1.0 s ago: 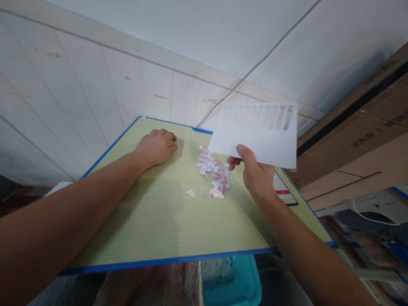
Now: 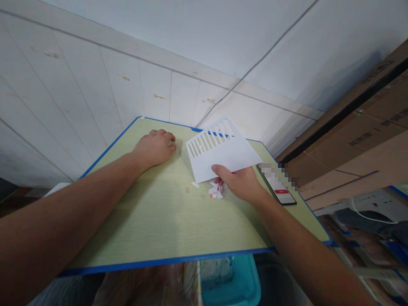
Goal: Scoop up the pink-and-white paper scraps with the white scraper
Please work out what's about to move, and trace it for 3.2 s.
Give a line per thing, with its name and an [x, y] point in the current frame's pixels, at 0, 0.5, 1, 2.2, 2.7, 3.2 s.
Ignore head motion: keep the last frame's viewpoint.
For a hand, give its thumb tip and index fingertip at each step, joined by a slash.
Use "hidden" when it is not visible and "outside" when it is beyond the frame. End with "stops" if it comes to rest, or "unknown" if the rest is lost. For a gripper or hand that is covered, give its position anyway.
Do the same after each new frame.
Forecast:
white slotted plastic scraper: [222, 151] [209, 168] [204, 184] [227, 149] [222, 156] [212, 155]
single white paper scrap: [196, 184] [192, 212] [202, 236] hidden hidden hidden
right hand: [207, 167]/[216, 174] [202, 186]/[210, 188] [204, 204]/[204, 194] [210, 165]/[223, 177] [208, 171]/[219, 171] [199, 175]/[209, 180]

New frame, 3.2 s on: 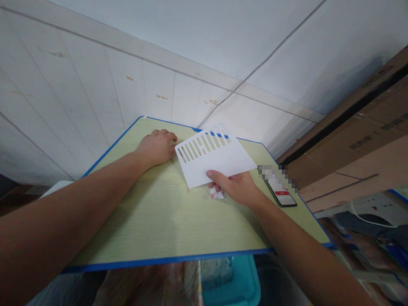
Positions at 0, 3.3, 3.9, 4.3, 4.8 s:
white slotted plastic scraper: [214, 156] [214, 161] [229, 153] [218, 160] [223, 159]
right hand: [201, 175]/[211, 181] [199, 179]/[211, 189] [220, 167]/[226, 172] [213, 175]/[217, 183] [213, 175]/[219, 181]

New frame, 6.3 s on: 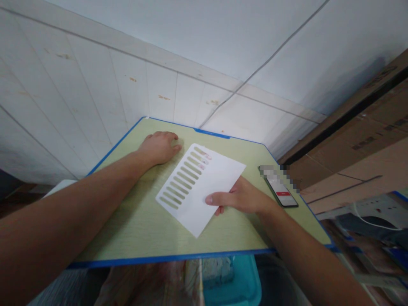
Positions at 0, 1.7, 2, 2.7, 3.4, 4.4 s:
white slotted plastic scraper: [200, 187] [244, 149] [246, 155] [232, 133] [201, 148] [226, 152]
left hand: [180, 145]/[179, 141] [178, 146]/[177, 143] [177, 146]/[177, 142] [170, 142]/[173, 144] [164, 131]/[168, 134] [164, 132]/[169, 135]
right hand: [199, 204]/[206, 195] [232, 160]/[237, 168] [247, 160]/[244, 167] [233, 141]/[235, 145] [202, 152]/[200, 162] [227, 159]/[224, 164]

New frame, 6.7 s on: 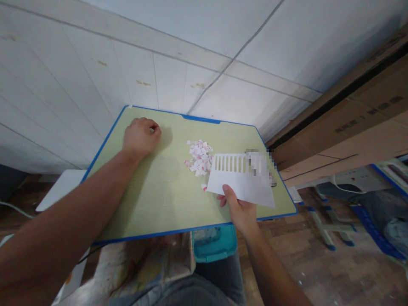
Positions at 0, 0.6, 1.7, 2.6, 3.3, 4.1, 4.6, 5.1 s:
white slotted plastic scraper: [240, 178] [242, 172] [248, 169] [248, 166] [248, 169] [280, 167] [249, 162] [250, 173]
right hand: [223, 181]/[224, 202] [225, 177]/[225, 191] [231, 173]/[230, 187] [230, 168]/[230, 180] [230, 175]/[232, 187] [259, 174]/[260, 176] [231, 170]/[231, 179] [232, 181]/[233, 196]

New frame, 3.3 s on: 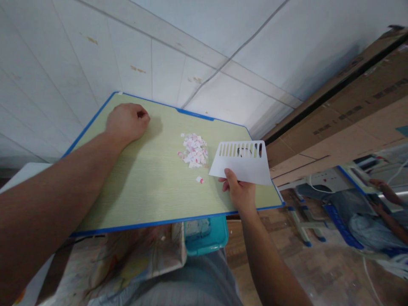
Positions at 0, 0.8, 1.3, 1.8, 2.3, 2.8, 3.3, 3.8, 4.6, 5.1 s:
white slotted plastic scraper: [240, 162] [269, 160] [241, 156] [242, 166] [227, 180] [214, 178] [209, 181] [204, 184] [240, 168] [240, 162]
left hand: [145, 115]/[145, 118] [145, 115]/[145, 119] [146, 115]/[146, 119] [147, 115]/[146, 117] [146, 115]/[146, 117] [146, 117]/[147, 118] [146, 116]/[147, 118] [152, 122]/[150, 120] [153, 126]/[152, 120] [152, 125]/[151, 121]
right hand: [223, 167]/[224, 180] [250, 167]/[250, 169] [224, 163]/[223, 173] [225, 174]/[225, 189] [208, 189]/[212, 211] [194, 193]/[198, 212] [189, 198]/[196, 217] [186, 204]/[193, 220] [221, 178]/[222, 188] [222, 165]/[217, 179]

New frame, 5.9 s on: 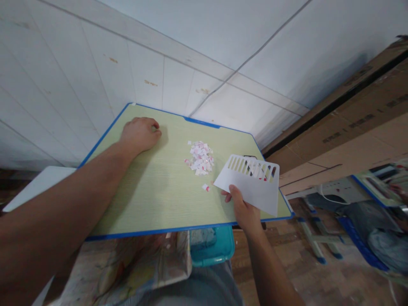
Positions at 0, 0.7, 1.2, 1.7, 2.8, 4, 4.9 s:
white slotted plastic scraper: [249, 182] [251, 187] [233, 188] [225, 187] [213, 198] [244, 178] [252, 185]
right hand: [231, 184]/[228, 203] [231, 190]/[230, 206] [214, 196]/[217, 215] [207, 199]/[206, 219] [193, 214]/[195, 231] [226, 184]/[224, 199] [232, 188]/[229, 205]

